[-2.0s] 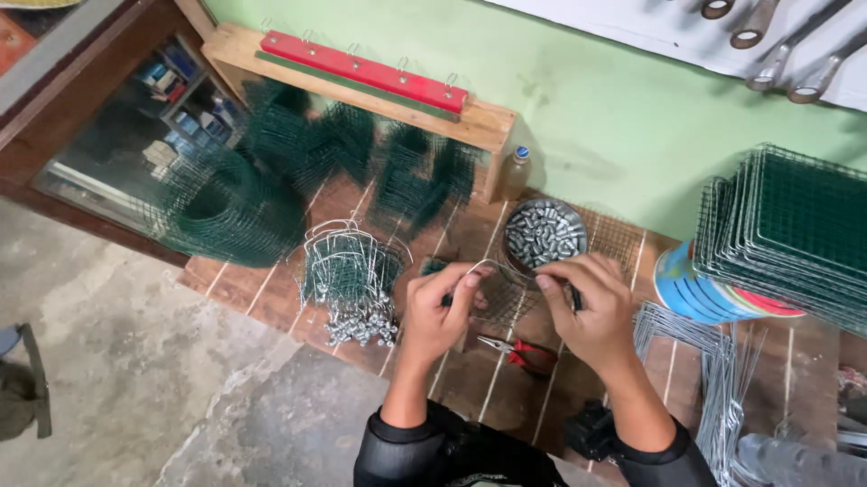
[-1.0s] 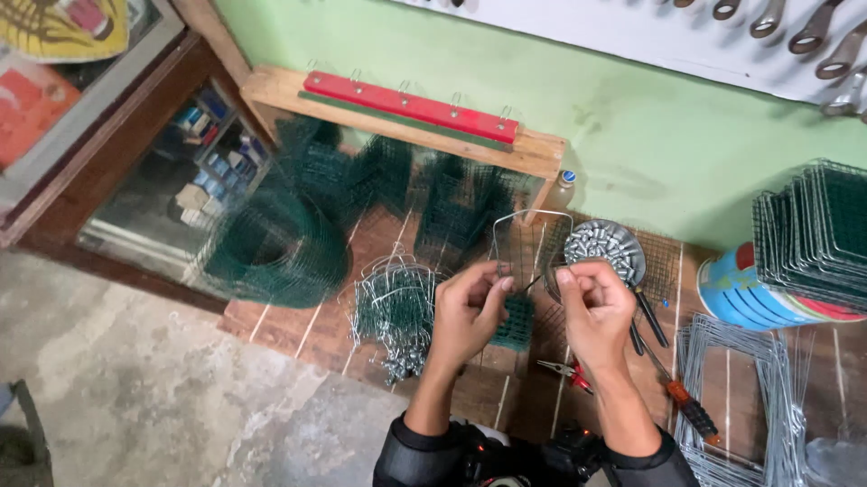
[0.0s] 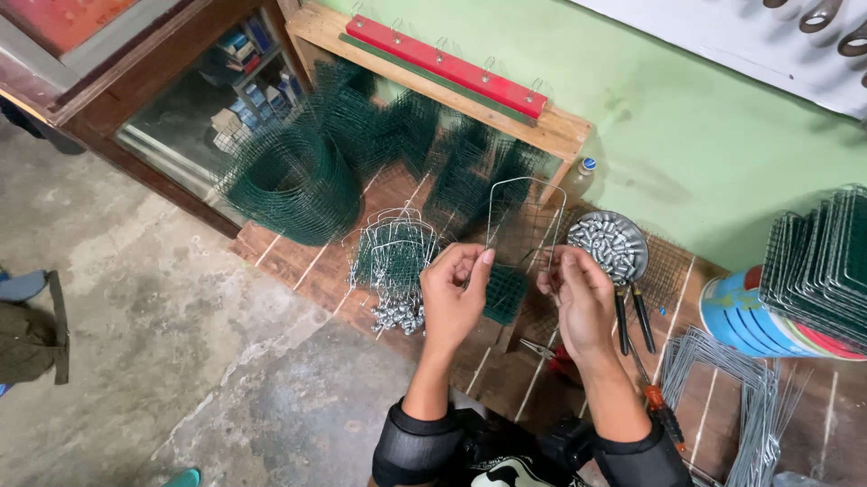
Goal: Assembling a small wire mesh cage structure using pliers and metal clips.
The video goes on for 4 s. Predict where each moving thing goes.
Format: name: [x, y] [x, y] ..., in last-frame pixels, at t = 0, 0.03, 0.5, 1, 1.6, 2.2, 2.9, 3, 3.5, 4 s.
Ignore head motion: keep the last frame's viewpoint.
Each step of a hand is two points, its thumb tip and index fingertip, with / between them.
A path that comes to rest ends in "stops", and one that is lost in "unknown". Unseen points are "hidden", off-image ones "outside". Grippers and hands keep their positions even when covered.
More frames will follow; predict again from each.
bent wire frame with mesh panel: [523, 235] [523, 236] [516, 244] [541, 259] [544, 263] [552, 268] [560, 271] [561, 272] [568, 279] [558, 256]
left hand: [489, 253]/[485, 257] [488, 254]/[486, 257] [482, 264]/[480, 270] [482, 287]/[465, 282] [526, 314]/[527, 282] [549, 323]/[550, 289] [566, 349]/[563, 291] [566, 352]/[565, 291] [548, 335]/[566, 296] [547, 325]/[557, 271]
right hand: [567, 257]/[552, 252] [564, 258]/[550, 253] [544, 276]/[543, 268] [557, 279]/[558, 272] [555, 288]/[553, 286] [574, 300]/[564, 299] [590, 301]/[580, 307] [591, 301]/[580, 307] [604, 305]/[585, 306] [598, 301]/[580, 300]

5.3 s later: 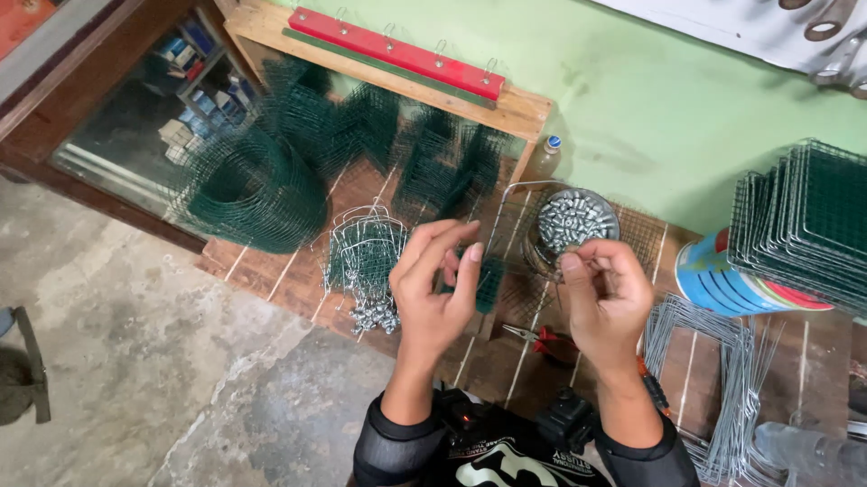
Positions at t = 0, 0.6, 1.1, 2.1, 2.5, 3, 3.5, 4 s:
bent wire frame with mesh panel: [531, 237] [528, 227] [526, 227] [519, 238] [514, 238] [488, 219] [462, 227] [449, 228]
left hand: [475, 243]/[471, 225] [486, 234]/[485, 230] [487, 229]/[482, 229] [487, 231]/[481, 233] [483, 235]/[476, 237] [453, 258]/[451, 226] [431, 269]/[429, 236] [420, 272]/[416, 236]
right hand: [568, 259]/[579, 253] [584, 247]/[576, 243] [573, 252]/[580, 242] [563, 261]/[573, 252] [557, 254]/[564, 244] [543, 235]/[524, 223] [503, 259]/[495, 253] [489, 259]/[481, 255]

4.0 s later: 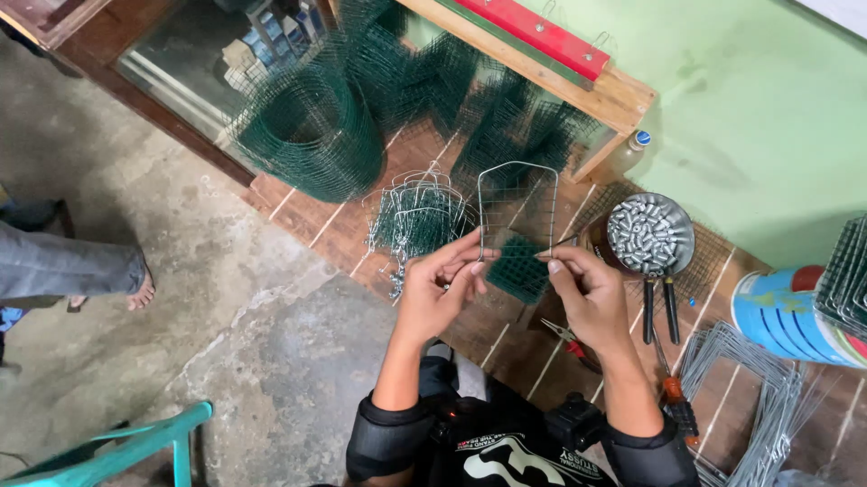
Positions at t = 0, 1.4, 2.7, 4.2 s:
bent wire frame with mesh panel: [516, 223] [424, 332] [502, 322] [478, 334]
orange and black screwdriver: [672, 388] [696, 355] [683, 373] [662, 375]
left hand: [477, 266]/[480, 227] [442, 314]/[442, 336] [528, 301]/[540, 298] [530, 335]/[535, 324]
right hand: [552, 265]/[543, 258] [678, 343]/[685, 342] [657, 381]/[675, 348] [656, 350]/[674, 333]

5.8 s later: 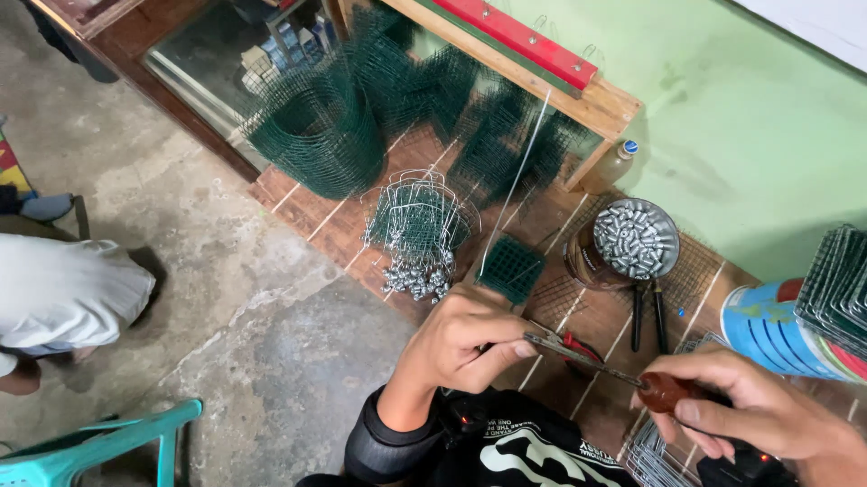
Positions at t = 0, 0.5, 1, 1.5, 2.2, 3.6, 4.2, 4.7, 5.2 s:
bent wire frame with mesh panel: [474, 331] [466, 340] [446, 340] [420, 337] [390, 303] [455, 251] [496, 259] [506, 257] [496, 261]
orange and black screwdriver: [657, 391] [648, 396] [632, 391] [617, 364] [577, 318] [604, 378] [634, 387] [654, 378] [672, 357]
left hand: [531, 347]/[522, 345] [525, 354]/[525, 347] [508, 354]/[514, 340] [478, 335]/[475, 340] [458, 287]/[450, 292] [511, 264]/[507, 253] [554, 281]/[562, 263] [576, 281]/[574, 287] [581, 283]/[572, 286]
right hand: [673, 408]/[662, 417] [674, 409]/[638, 414] [644, 404]/[642, 422] [634, 378]/[609, 356] [583, 334]/[580, 304] [602, 407]/[608, 372] [647, 421]/[636, 382] [653, 403]/[667, 359] [681, 352]/[695, 337]

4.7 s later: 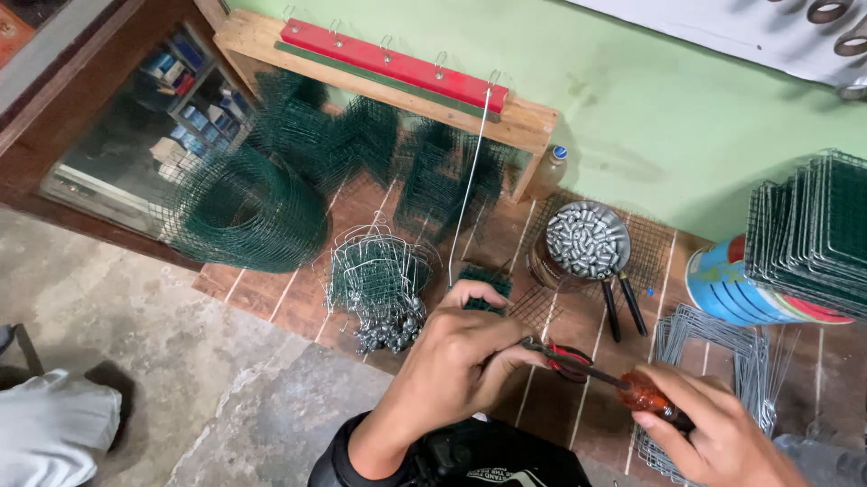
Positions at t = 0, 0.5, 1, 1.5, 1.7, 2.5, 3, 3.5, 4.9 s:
bent wire frame with mesh panel: [463, 341] [455, 343] [466, 326] [454, 338] [435, 343] [404, 346] [392, 328] [436, 328] [631, 407]
orange and black screwdriver: [637, 391] [646, 370] [634, 401] [632, 359] [620, 351] [610, 356] [598, 369] [610, 428] [752, 423]
left hand: [534, 351]/[534, 356] [540, 348]/[533, 350] [532, 349]/[518, 342] [511, 330]/[501, 331] [490, 331]/[492, 331] [467, 347]/[466, 339] [451, 345]/[459, 342] [491, 395]/[498, 358] [709, 444]/[764, 417]
right hand: [642, 416]/[643, 369] [653, 363]/[661, 347] [647, 436]/[642, 379] [634, 383]/[631, 336] [623, 377]/[615, 328] [615, 363]/[621, 332] [591, 366]/[621, 342] [586, 438]/[614, 410] [725, 398]/[774, 402]

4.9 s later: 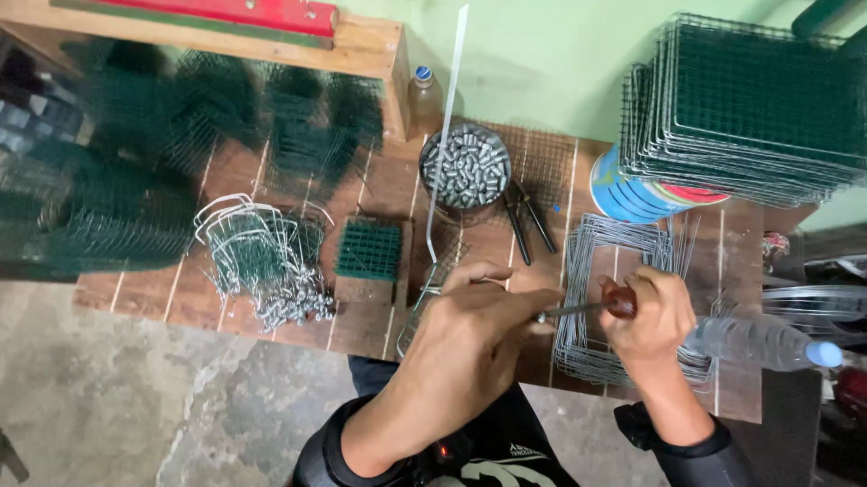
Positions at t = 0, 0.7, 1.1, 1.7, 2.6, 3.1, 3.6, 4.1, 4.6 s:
bent wire frame with mesh panel: [433, 311] [378, 267] [393, 260] [456, 267] [465, 274] [465, 273] [410, 275] [356, 293] [318, 296]
orange and black screwdriver: [616, 302] [553, 293] [561, 293] [580, 321] [567, 330] [562, 320] [531, 315] [522, 294] [513, 273]
red-handled needle-nose pliers: [479, 283] [479, 283] [479, 283] [479, 283] [479, 283] [479, 283] [479, 283] [462, 289] [488, 288]
left hand: [516, 331]/[555, 291] [455, 300]/[474, 272] [449, 296]/[491, 242] [509, 309]/[513, 293] [522, 329]/[519, 310] [518, 320]/[518, 306] [444, 285]/[463, 252] [401, 282]/[396, 256] [343, 260]/[341, 240]
right hand: [595, 283]/[632, 277] [560, 292]/[565, 267] [569, 283]/[581, 272] [582, 316]/[594, 304] [555, 335]/[567, 309] [553, 322]/[564, 299] [518, 323]/[539, 318] [465, 314]/[477, 287] [494, 294]/[497, 292]

